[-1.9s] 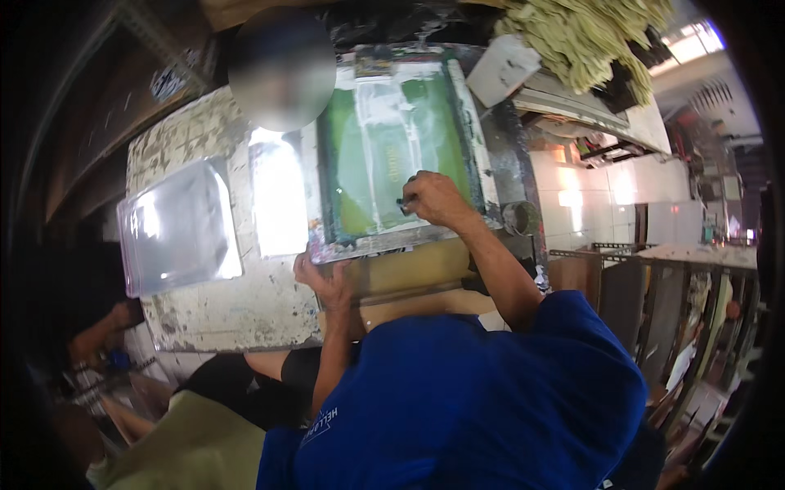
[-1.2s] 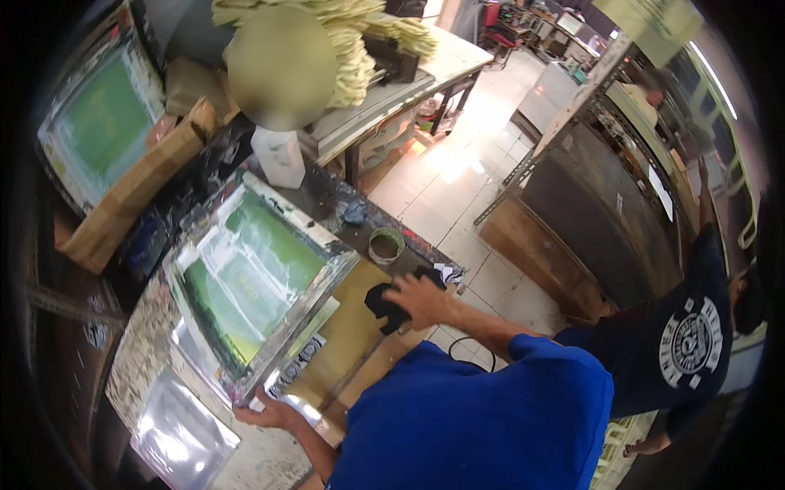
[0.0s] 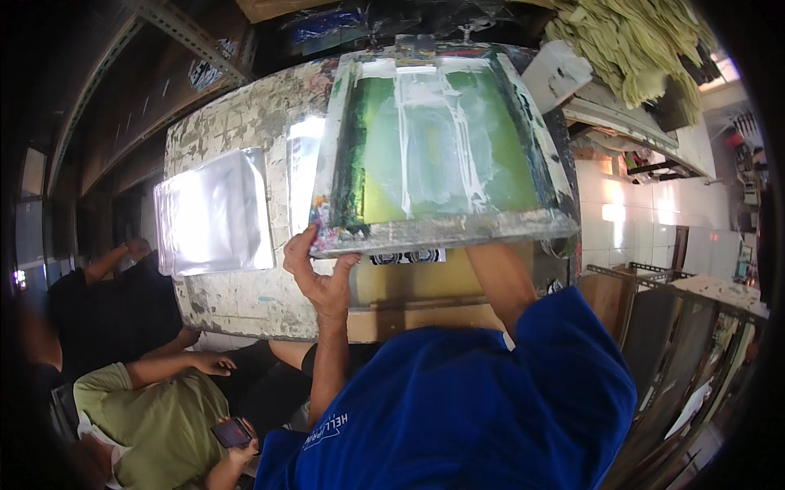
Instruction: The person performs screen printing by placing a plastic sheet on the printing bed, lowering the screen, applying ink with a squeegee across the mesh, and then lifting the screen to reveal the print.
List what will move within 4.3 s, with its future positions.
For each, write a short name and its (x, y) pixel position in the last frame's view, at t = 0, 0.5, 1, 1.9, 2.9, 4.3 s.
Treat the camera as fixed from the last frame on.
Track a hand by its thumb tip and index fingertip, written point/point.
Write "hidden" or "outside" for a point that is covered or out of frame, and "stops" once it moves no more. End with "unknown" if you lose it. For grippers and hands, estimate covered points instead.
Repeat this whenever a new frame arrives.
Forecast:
left hand: (361, 252)/(310, 228) (367, 257)/(315, 231) (369, 258)/(318, 233) (369, 249)/(321, 225) (388, 260)/(346, 242) (392, 262)/(347, 242)
right hand: (461, 166)/(439, 166) (448, 176)/(427, 177) (467, 200)/(442, 202) (467, 193)/(458, 190) (543, 69)/(565, 60) (558, 73)/(586, 73)

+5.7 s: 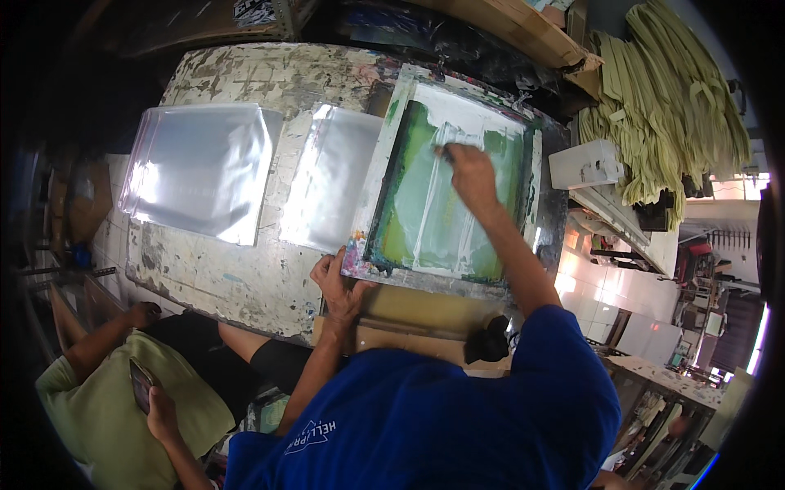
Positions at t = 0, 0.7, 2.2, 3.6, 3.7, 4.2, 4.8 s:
small dark squeegee: (446, 153) (443, 99) (463, 120) (468, 126) (468, 127) (454, 184) (438, 248)
right hand: (460, 152)/(452, 141) (449, 106)/(445, 92) (471, 131)/(466, 118) (475, 136)/(476, 119) (475, 135)/(475, 119) (464, 192)/(453, 179) (442, 259)/(439, 218)

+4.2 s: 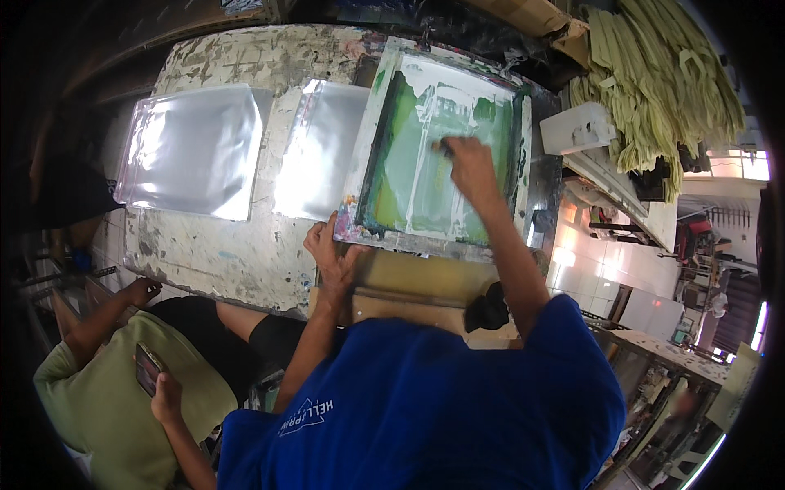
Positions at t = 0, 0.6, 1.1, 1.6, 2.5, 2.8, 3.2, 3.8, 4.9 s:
green mesh printing screen frame: (439, 154) (439, 153) (439, 153) (441, 154) (485, 70) (492, 69) (480, 86) (443, 158) (450, 158)
small dark squeegee: (444, 148) (431, 210) (446, 133) (441, 177) (547, 61) (554, 63) (546, 77) (435, 209) (449, 184)
clear plastic sheet: (319, 152) (319, 152) (319, 152) (319, 152) (388, 165) (385, 166) (198, 155) (98, 122) hidden
left hand: (369, 245)/(332, 214) (369, 244)/(337, 215) (367, 247)/(339, 218) (365, 243)/(336, 214) (320, 198)/(310, 196) (282, 166)/(277, 161) (196, 191)/(164, 192) (366, 243)/(337, 209) (362, 239)/(332, 211)
right hand: (455, 158)/(444, 145) (436, 225)/(431, 183) (448, 145)/(447, 110) (448, 185)/(441, 167) (533, 54)/(542, 25) (540, 54)/(546, 25) (529, 77)/(544, 42) (431, 215)/(435, 181) (449, 195)/(443, 173)

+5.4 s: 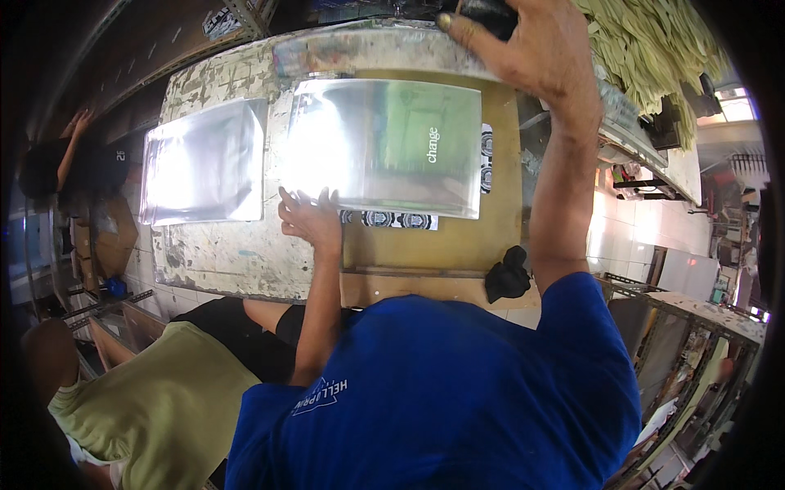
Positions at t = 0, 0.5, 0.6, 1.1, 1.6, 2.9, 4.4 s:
green mesh printing screen frame: (411, 44) (419, 21) (419, 20) (424, 22) (416, 23) (434, 128) (405, 49)
small dark squeegee: (486, 17) hidden hidden hidden hidden (435, 175) (482, 16)
clear plastic sheet: (385, 147) (386, 147) (386, 146) (325, 148) (206, 162) (206, 166) hidden
left hand: (319, 189)/(297, 182) (325, 194)/(318, 192) (328, 188)/(320, 187) (243, 161)/(239, 157) (168, 218)/(166, 220) (383, 225)/(346, 199) (324, 200)/(305, 196)
right hand: (459, 27)/outside outside outside outside outside (435, 189)/(426, 151) (452, 29)/outside

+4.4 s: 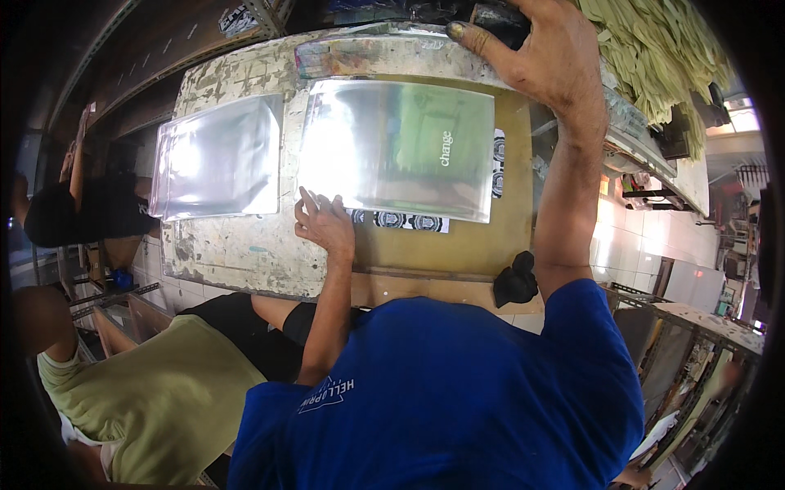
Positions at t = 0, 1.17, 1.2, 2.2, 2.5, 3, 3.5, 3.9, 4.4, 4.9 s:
green mesh printing screen frame: (423, 51) (427, 48) (427, 48) (447, 128) (449, 130) (448, 132) (449, 127) (424, 57) (437, 37) (435, 35)
small dark squeegee: (498, 22) (510, 27) (510, 27) (448, 182) (444, 177) (454, 95) (459, 173) (495, 30) (510, 18) (510, 15)
clear plastic sheet: (397, 149) (255, 156) (243, 158) (218, 159) (218, 159) (218, 159) (218, 159) (218, 159) (218, 159) hidden
clear plastic sheet: hidden (333, 141) (333, 141) (333, 141) (333, 141) (333, 141) (333, 141) (397, 148) (398, 150) (311, 149)
left hand: (336, 199)/(318, 195) (208, 182)/(208, 178) (203, 187)/(202, 184) (391, 222)/(355, 189) (391, 227)/(356, 200) (389, 226)/(355, 199) (378, 211)/(344, 189) (327, 184)/(302, 172) (334, 178)/(325, 174) (223, 168)/(217, 163)
right hand: (469, 34)/outside (466, 26)/outside (466, 27)/outside (448, 179)/(442, 151) (447, 191)/(438, 153) (454, 102)/(451, 75) (454, 183)/(447, 157) (469, 44)/(485, 9) (472, 9)/outside (468, 6)/outside

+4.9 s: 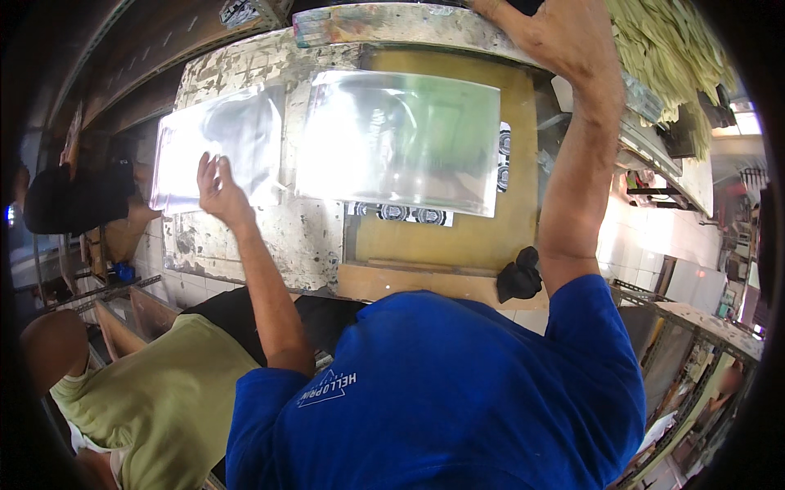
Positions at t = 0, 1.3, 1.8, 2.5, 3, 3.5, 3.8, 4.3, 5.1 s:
green mesh printing screen frame: (442, 24) (453, 116) (452, 123) (454, 124) (454, 93) (422, 40) (422, 38) (419, 34) (440, 39)
small dark squeegee: (520, 6) (468, 151) (454, 167) (456, 101) (482, 137) (515, 15) (516, 13) (517, 8) (509, 21)
clear plastic sheet: (313, 141) (217, 153) (217, 153) (217, 153) (217, 153) (217, 153) (217, 153) (217, 153) hidden
clear plastic sheet: (402, 141) (402, 141) (402, 141) (402, 141) (402, 141) (400, 143) (399, 143) (394, 140) (223, 154)
left hand: (223, 160)/(218, 155) (392, 207)/(356, 166) (392, 220)/(361, 192) (390, 218)/(359, 191) (362, 167)/(327, 144) (342, 189)/(325, 182) (339, 191)/(324, 187) (321, 141)/(314, 135) (173, 225)/(173, 227)
right hand: outside (470, 152)/(468, 127) (453, 182)/(446, 143) (458, 109)/(452, 90) (468, 144)/(476, 106) (474, 22)/outside (476, 20)/outside stops

